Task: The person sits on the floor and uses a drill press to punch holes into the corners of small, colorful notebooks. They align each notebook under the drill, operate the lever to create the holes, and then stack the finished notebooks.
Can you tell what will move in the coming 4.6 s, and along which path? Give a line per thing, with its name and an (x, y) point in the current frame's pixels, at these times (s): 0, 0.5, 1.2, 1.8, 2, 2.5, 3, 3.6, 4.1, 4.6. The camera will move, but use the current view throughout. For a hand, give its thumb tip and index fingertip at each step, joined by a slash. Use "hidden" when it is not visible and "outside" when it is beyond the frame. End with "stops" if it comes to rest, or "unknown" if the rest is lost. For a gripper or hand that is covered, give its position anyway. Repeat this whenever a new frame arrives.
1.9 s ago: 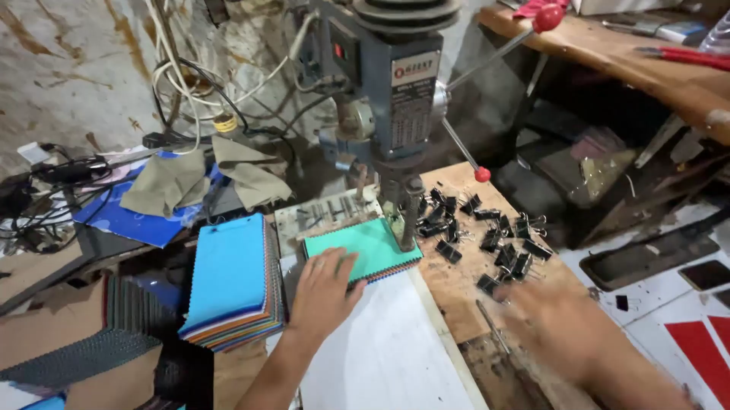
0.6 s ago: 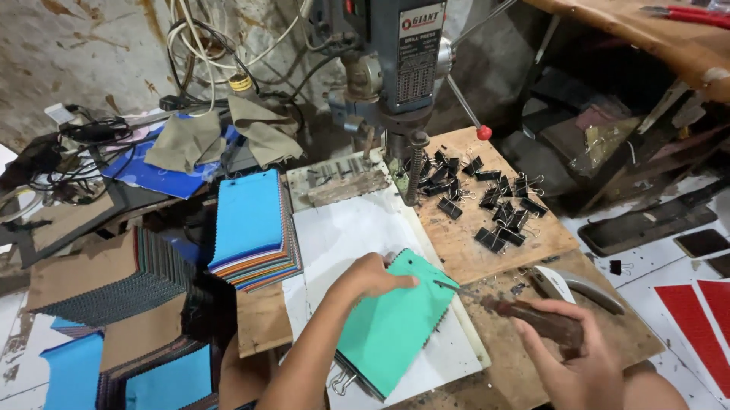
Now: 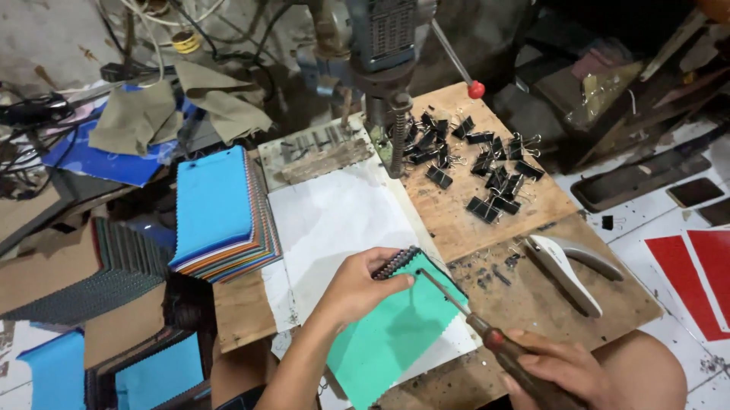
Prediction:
stack of fabric swatches with green and blue faces: (394, 328) (398, 323) (397, 324) (392, 329) (386, 329) (390, 319) (356, 283) (369, 286) stops
screwdriver with brown handle: (497, 343) (477, 344) (499, 302) (507, 269) stops
black binder clip: hidden hidden hidden (323, 381) (322, 385) (322, 370) (355, 362) (398, 352) stops
left hand: (412, 277)/(408, 257) (413, 278)/(405, 255) (412, 277)/(408, 255) (411, 289)/(396, 248) (413, 290)/(400, 247) (374, 317)/(347, 300) (324, 306)/(299, 265) (401, 401)/(376, 348) (345, 347)/(325, 305) (325, 311)/(321, 275)
right hand: (505, 380)/(524, 355) (479, 386)/(500, 356) (509, 351)/(512, 323) (412, 274)/(415, 255) (409, 271)/(409, 255) (422, 248)/(428, 245) (423, 268)/(401, 230) (436, 243)/(418, 226) (426, 236)/(408, 211) (437, 238)/(414, 215)

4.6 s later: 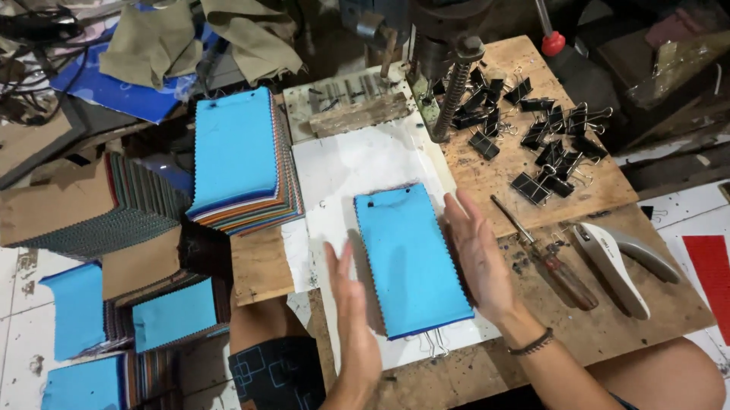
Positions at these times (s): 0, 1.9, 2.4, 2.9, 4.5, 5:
stack of fabric swatches with green and blue faces: (412, 261) (416, 253) (414, 255) (408, 256) (374, 295) (349, 301)
black binder clip: (433, 338) hidden (542, 286) stops
left hand: (353, 286)/(347, 243) (464, 256)/(418, 199) (404, 260)/(371, 219) (415, 326)/(401, 282) (333, 345)/(321, 342) (299, 337)/(294, 335)

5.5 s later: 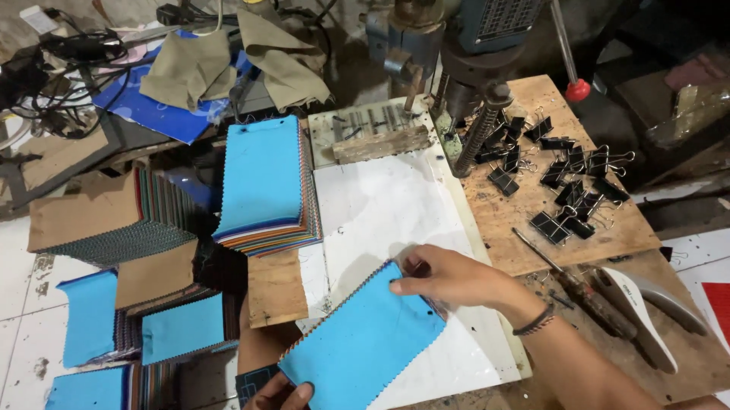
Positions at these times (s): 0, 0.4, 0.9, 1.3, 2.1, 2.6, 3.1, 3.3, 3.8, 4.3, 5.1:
stack of fabric swatches with green and blue faces: (363, 339) (367, 342) (366, 338) (369, 340) (370, 341) (373, 344) (407, 274) (424, 269) (428, 314) (430, 322) (436, 312)
left hand: (308, 387)/(303, 360) (308, 380)/(302, 354) (294, 388)/(298, 357) (308, 373)/(304, 356) (309, 376)/(305, 352) (314, 368)/(306, 369) (339, 311)/(331, 271) (359, 309)/(358, 288) (348, 368)/(364, 344) (413, 325)/(374, 304) (401, 366)/(402, 340)
right hand: (392, 286)/(410, 283) (401, 295)/(403, 282) (399, 291)/(404, 277) (410, 289)/(414, 280) (419, 328)/(408, 263) (405, 299)/(405, 264) (474, 281)/(460, 245) (487, 275)/(489, 251) (520, 327)/(494, 311) (492, 340)/(489, 310) (510, 337)/(502, 319)

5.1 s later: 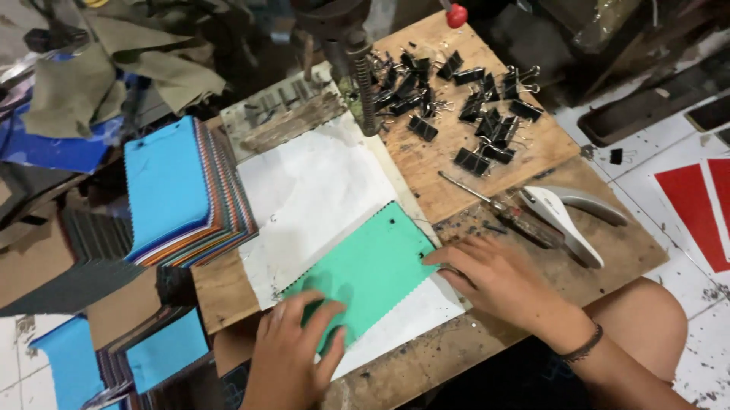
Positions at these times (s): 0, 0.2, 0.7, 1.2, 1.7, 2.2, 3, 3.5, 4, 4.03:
stack of fabric swatches with green and blue faces: (363, 273) (362, 277) (356, 272) (329, 171) (318, 147) stops
left hand: (345, 331)/(343, 307) (339, 347)/(327, 320) (331, 351)/(322, 323) (298, 233)/(287, 209) (294, 204)/(280, 180) (295, 199)/(280, 177) stops
right hand: (440, 277)/(428, 263) (451, 269)/(431, 252) (435, 269)/(430, 257) (397, 179)/(392, 160) (381, 153)/(379, 132) (383, 150)/(382, 131) (380, 151)/(378, 131) (384, 119)/(377, 105) (375, 99)/(366, 106) (375, 99)/(366, 105)

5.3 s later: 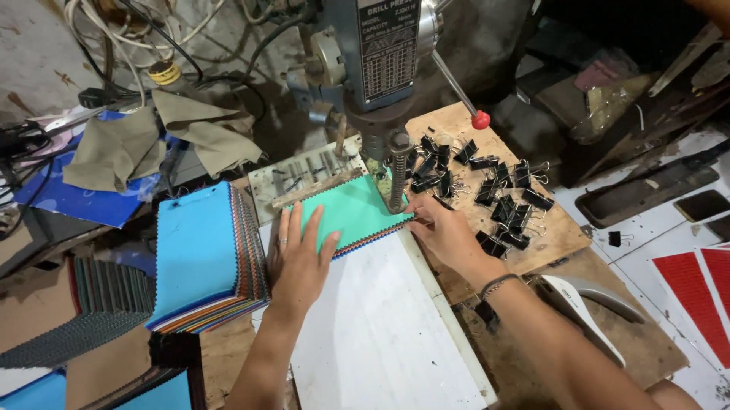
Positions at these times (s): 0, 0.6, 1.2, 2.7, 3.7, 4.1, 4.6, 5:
drill press feed lever with red knobs: (447, 75) (447, 75) (447, 75) (447, 75) (447, 75) (449, 49) (460, 58) (458, 68)
left hand: (338, 234)/(321, 209) (319, 252)/(288, 222) (277, 206)/(284, 220) (295, 207)/(274, 216) (345, 225)/(320, 198) stops
right hand: (409, 230)/(407, 212) (411, 230)/(410, 212) (412, 229)/(411, 212) (411, 230)/(409, 212) (454, 173)/(439, 170) outside (489, 85)/(492, 119) (472, 93)/(474, 120)

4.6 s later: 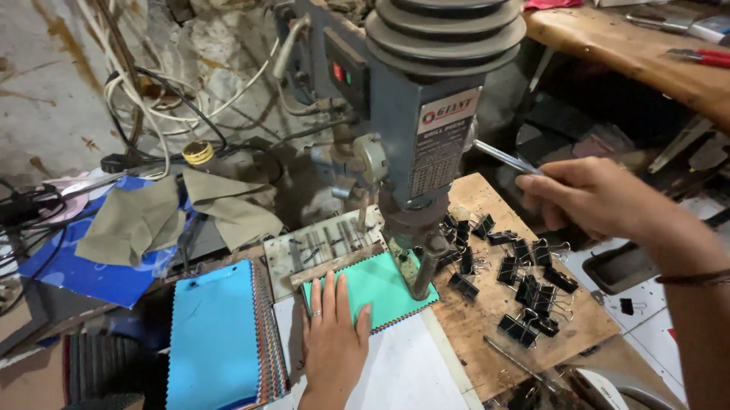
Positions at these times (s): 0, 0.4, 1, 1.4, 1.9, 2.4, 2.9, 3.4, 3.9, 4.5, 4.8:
drill press feed lever with red knobs: (488, 149) (485, 157) (477, 156) (473, 154) (472, 152) stops
right hand: (525, 183)/(527, 212) (506, 187)/(508, 211) (481, 182)/(514, 207) (467, 176)/(492, 202) (457, 171)/(480, 196) (452, 168)/(471, 193) (452, 168)/(469, 191) (450, 167)/(468, 188) (452, 169)/(469, 185) (461, 178)/(468, 182) (458, 175)/(471, 179)

